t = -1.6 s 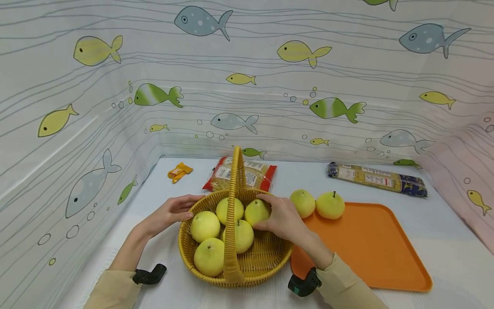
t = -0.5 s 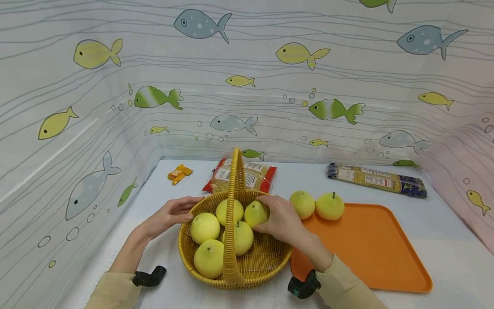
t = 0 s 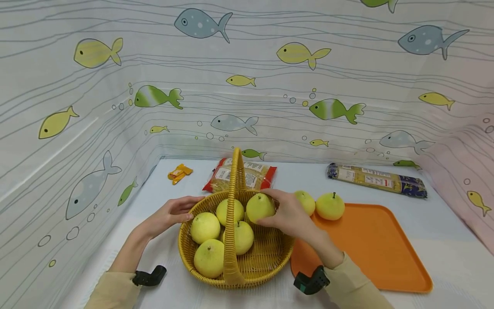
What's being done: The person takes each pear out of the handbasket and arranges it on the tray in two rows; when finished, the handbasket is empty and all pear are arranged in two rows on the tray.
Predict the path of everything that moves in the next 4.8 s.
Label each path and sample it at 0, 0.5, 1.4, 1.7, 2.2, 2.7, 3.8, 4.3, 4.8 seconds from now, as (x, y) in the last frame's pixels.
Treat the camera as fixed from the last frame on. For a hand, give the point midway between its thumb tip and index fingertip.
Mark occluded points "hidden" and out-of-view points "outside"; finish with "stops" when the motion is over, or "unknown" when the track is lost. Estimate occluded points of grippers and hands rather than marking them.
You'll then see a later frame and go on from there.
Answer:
yellow-green pear: (260, 209) (266, 204) (282, 193) (293, 192) (327, 191) (345, 191) (363, 189) (361, 196) (359, 204)
right hand: (253, 207) (259, 203) (278, 191) (287, 190) (324, 187) (343, 185) (362, 185) (360, 192) (356, 200)

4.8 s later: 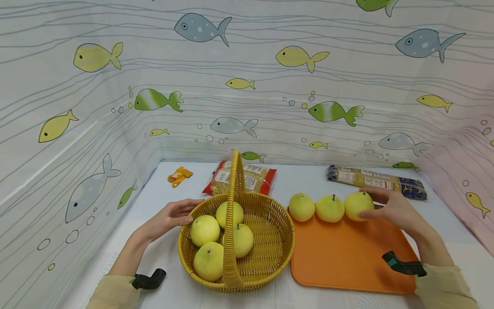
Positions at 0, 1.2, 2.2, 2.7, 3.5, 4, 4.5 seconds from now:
right hand: (356, 202) (353, 205) (362, 193) (360, 186) (344, 191) (332, 194) (323, 196)

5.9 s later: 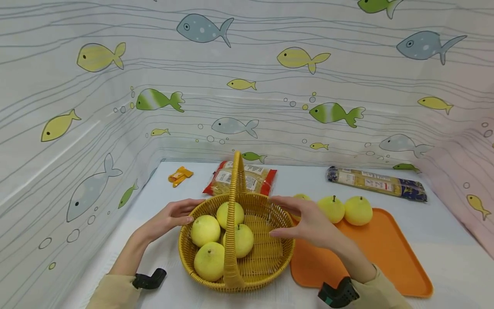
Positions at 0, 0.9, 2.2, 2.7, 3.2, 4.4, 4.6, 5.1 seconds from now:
yellow-green pear: (239, 240) (239, 240) (239, 240) (241, 245) (242, 245) (243, 242) (244, 240) (251, 230)
right hand: (266, 216) (236, 229) (235, 240) (234, 245) (232, 248) (235, 244) (235, 241) (244, 230)

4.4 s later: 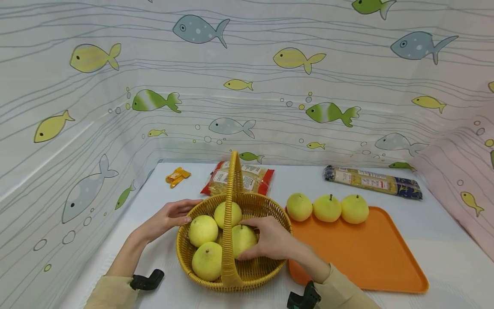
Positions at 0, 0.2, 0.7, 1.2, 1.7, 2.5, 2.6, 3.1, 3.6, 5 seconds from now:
yellow-green pear: (241, 241) (242, 239) (249, 230) (257, 219) (271, 208) (297, 190) (301, 188) (319, 181) (325, 181) (371, 185)
right hand: (232, 243) (233, 240) (242, 229) (250, 219) (264, 206) (293, 187) (298, 184) (318, 177) (323, 175) (374, 181)

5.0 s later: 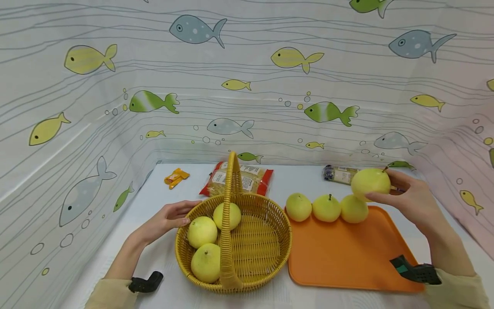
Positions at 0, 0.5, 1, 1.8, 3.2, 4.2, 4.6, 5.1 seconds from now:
yellow-green pear: (370, 185) (380, 185) (384, 189) (385, 200) (383, 209) stops
right hand: (373, 181) (383, 182) (383, 188) (386, 196) (381, 207) (381, 202) (385, 196) (387, 189)

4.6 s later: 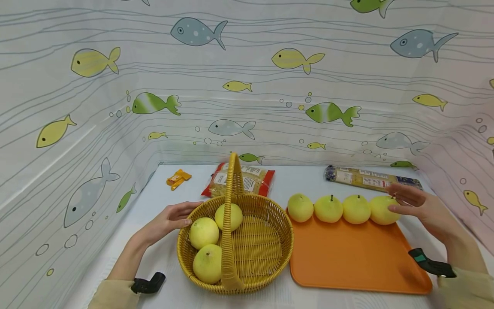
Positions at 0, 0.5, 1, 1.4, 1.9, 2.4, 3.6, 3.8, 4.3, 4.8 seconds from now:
right hand: (387, 196) (389, 189) (382, 179) (362, 177) (337, 184) (315, 194) (232, 208) (226, 206) (225, 212) (226, 218)

